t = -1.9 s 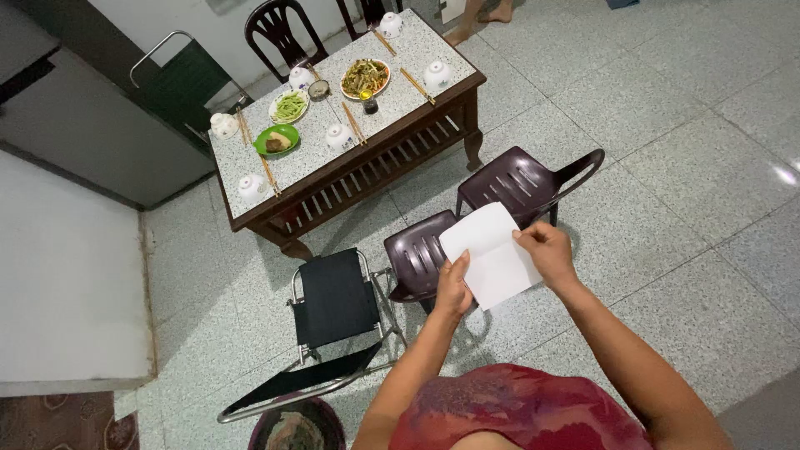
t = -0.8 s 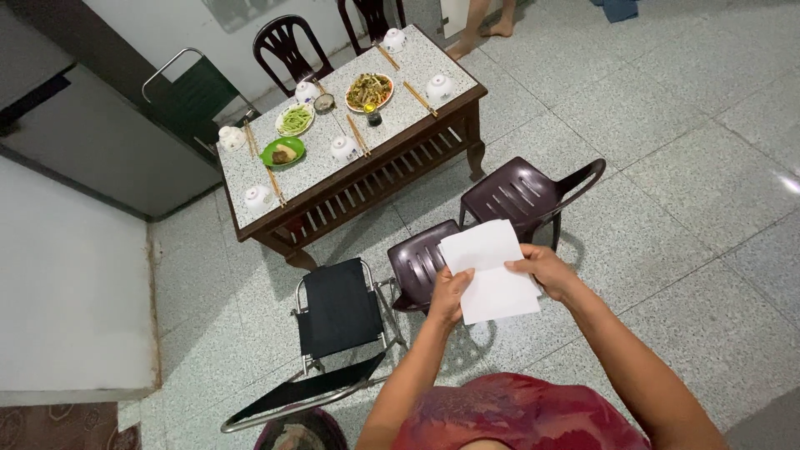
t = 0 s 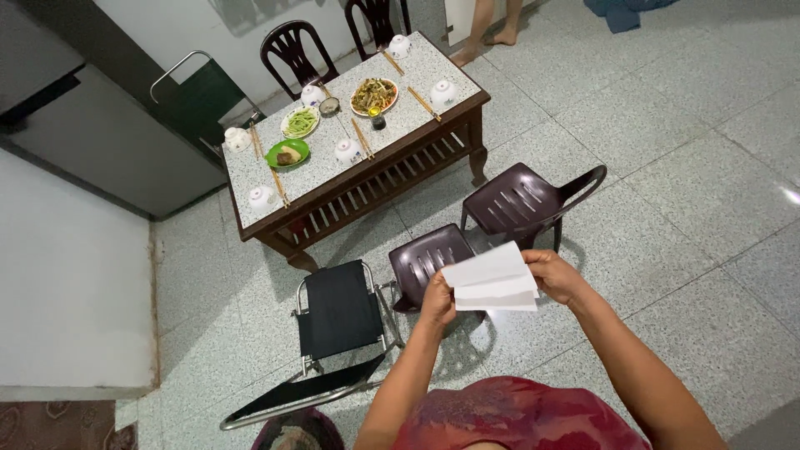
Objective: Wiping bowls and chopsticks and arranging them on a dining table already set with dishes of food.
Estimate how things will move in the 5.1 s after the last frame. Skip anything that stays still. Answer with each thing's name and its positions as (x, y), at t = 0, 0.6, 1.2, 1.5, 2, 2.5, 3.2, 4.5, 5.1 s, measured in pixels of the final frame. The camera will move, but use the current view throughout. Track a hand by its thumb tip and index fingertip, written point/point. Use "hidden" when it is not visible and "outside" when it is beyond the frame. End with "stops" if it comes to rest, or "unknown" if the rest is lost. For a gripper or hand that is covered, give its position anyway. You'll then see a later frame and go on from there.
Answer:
white paper napkin: (492, 279) (494, 284) (489, 274) (488, 275) (488, 273) (492, 283) (489, 283) (502, 279) (477, 304)
left hand: (461, 273)/(463, 269) (467, 272)/(466, 253) (466, 270)/(467, 264) (465, 271)/(467, 267) (461, 273)/(466, 270) (471, 277)/(475, 278) (461, 275)/(472, 277) (457, 291)/(452, 280) (465, 299)/(472, 291)
right hand: (518, 267)/(505, 261) (525, 268)/(514, 266) (522, 256)/(511, 240) (500, 269)/(492, 267) (502, 261)/(489, 260) (494, 272)/(484, 269) (485, 280)/(479, 274) (503, 278)/(501, 266) (473, 301)/(468, 295)

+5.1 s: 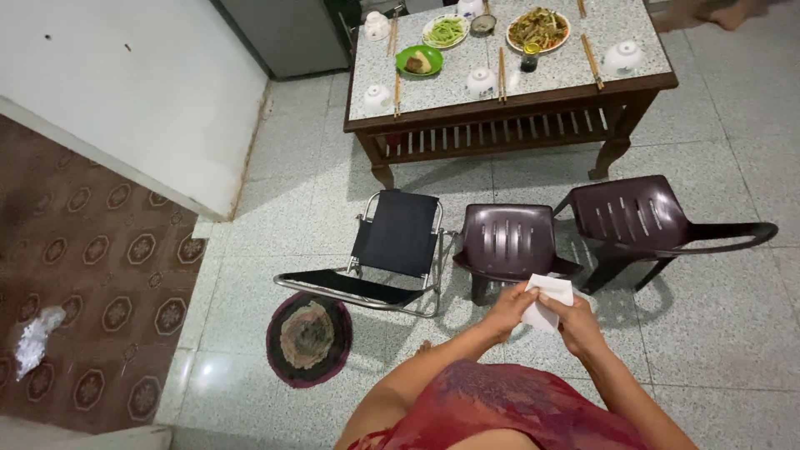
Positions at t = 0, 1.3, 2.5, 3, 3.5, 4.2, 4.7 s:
white paper napkin: (546, 301) (459, 280) (417, 269) (410, 271) (466, 283) (615, 319) (707, 298)
left hand: (537, 290)/(547, 286) (434, 277)/(435, 270) (389, 269)/(394, 271) (404, 275)/(405, 262) (461, 292)/(465, 285) (569, 312)/(564, 316) (629, 288)/(640, 284)
right hand: (544, 296)/(541, 287) (465, 271)/(468, 260) (425, 243)/(420, 218) (420, 268)/(414, 254) (480, 288)/(478, 281) (642, 338)/(647, 345) (733, 316)/(732, 316)

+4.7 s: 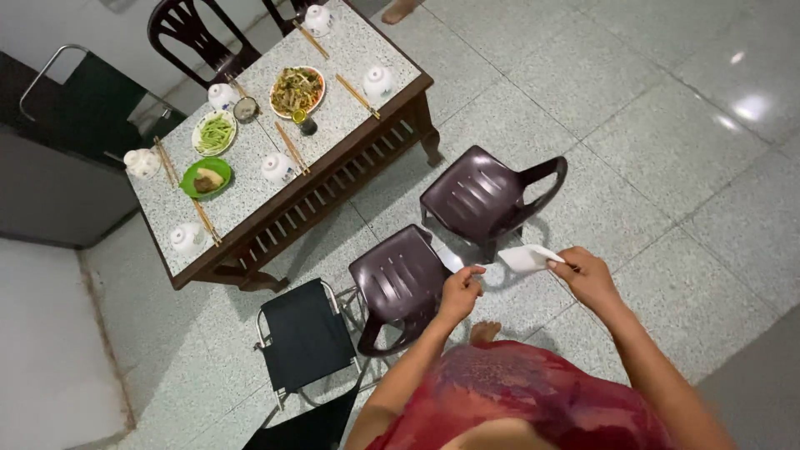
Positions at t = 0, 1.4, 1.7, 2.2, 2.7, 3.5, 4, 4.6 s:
white paper napkin: (528, 259) (664, 131) (631, 100) (563, 67) (506, 45) outside outside (377, 10)
left hand: (477, 280)/(484, 270) (549, 224)/(518, 197) (545, 235)/(520, 211) (536, 232)/(513, 214) (531, 217)/(497, 213) (453, 83)/(425, 107) (390, 65)/(357, 81) (376, 77)/(347, 95)
right hand: (550, 265)/(551, 261) (691, 125)/(689, 123) (649, 90)/(646, 89) (577, 54)/(570, 55) (512, 30)/(505, 32) outside outside (379, 2)/(372, 4)

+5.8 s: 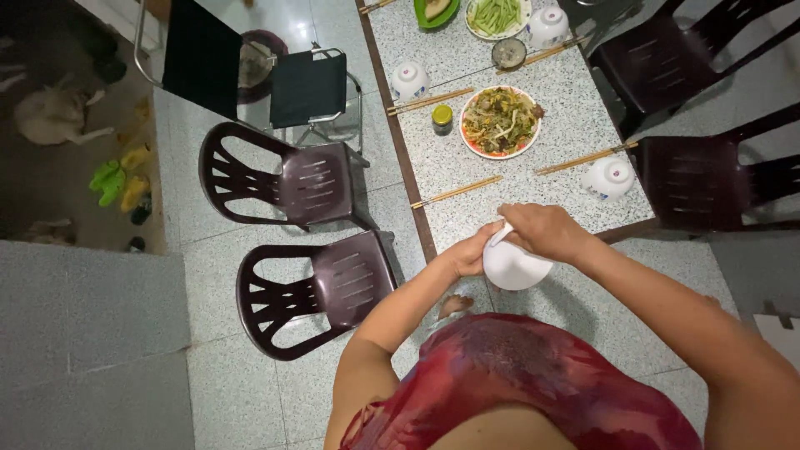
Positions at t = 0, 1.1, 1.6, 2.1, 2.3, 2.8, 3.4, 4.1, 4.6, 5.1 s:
white paper napkin: (506, 238) (522, 238) (518, 240) (519, 241) (528, 242) (509, 272) (524, 267) (558, 285) (569, 296) (596, 345)
white patterned ceramic bowl: (516, 260) (516, 249) (508, 210) (502, 237) (514, 228) (463, 217) (432, 237) (442, 234) (442, 233) (430, 245)
left hand: (499, 220)/(524, 236) (519, 247)/(523, 206) (514, 230)/(488, 184) (495, 237)/(504, 207) (511, 239)/(507, 199) (444, 218)/(453, 199) (388, 233)/(425, 220) (454, 257)/(450, 218) (457, 254)/(457, 216) (552, 235)/(564, 187)
right hand: (506, 240)/(498, 210) (522, 233)/(530, 223) (507, 224)/(501, 211) (518, 225)/(521, 216) (518, 223)/(518, 217) (494, 253)/(489, 250) (517, 241)/(514, 235) (566, 248)/(548, 253) (583, 265)/(572, 264) (618, 323)/(607, 319)

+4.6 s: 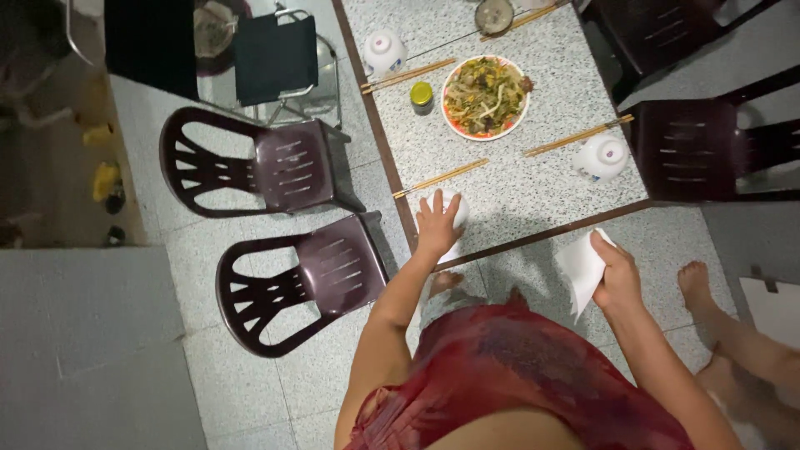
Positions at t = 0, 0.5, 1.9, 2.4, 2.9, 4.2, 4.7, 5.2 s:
white paper napkin: (582, 267) (613, 313) (587, 298) (620, 326) (579, 288) (609, 283) (661, 283) (609, 295)
white patterned ceramic bowl: (602, 156) (602, 156) (629, 304) (657, 313) (653, 302) (692, 322) (726, 356) (716, 297)
left hand: (463, 231)/(460, 192) (562, 204)/(572, 152) (581, 271)/(599, 274) (579, 251)/(616, 275) (573, 244)/(607, 273) (614, 257)/(629, 254) (647, 285)/(665, 265) (630, 278)/(630, 230)
right hand: (596, 234)/(584, 233) (635, 290)/(624, 286) (598, 279)/(606, 266) (603, 292)/(613, 283) (578, 290)/(584, 264) (617, 274)/(628, 267) (672, 291)/(687, 288) (615, 278)/(608, 267)

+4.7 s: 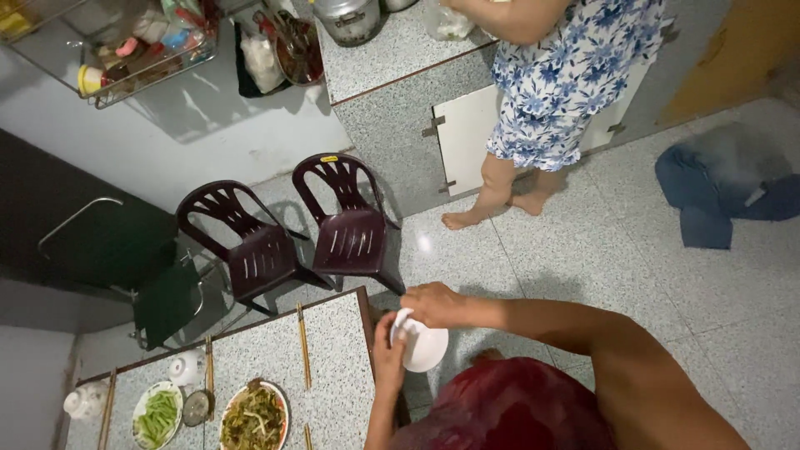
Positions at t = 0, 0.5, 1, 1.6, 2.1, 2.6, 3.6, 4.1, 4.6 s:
white paper napkin: (402, 325) (415, 358) (392, 339) (394, 358) (427, 324) (423, 303) (420, 300) (405, 300) (389, 300)
white patterned ceramic bowl: (420, 341) (362, 353) (355, 388) (316, 373) (281, 374) (276, 349) (282, 344) stops
left hand: (403, 334)/(395, 314) (389, 353)/(354, 341) (370, 368)/(362, 344) (338, 369)/(329, 353) (299, 366)/(298, 363) (329, 343)/(295, 336) (223, 404)/(176, 421) (208, 446)/outside outside
right hand: (410, 319)/(409, 309) (399, 351)/(394, 350) (389, 337)/(391, 331) (383, 358)/(386, 361) (412, 320)/(415, 323) (409, 298)/(410, 299) (426, 300)/(407, 301) unknown

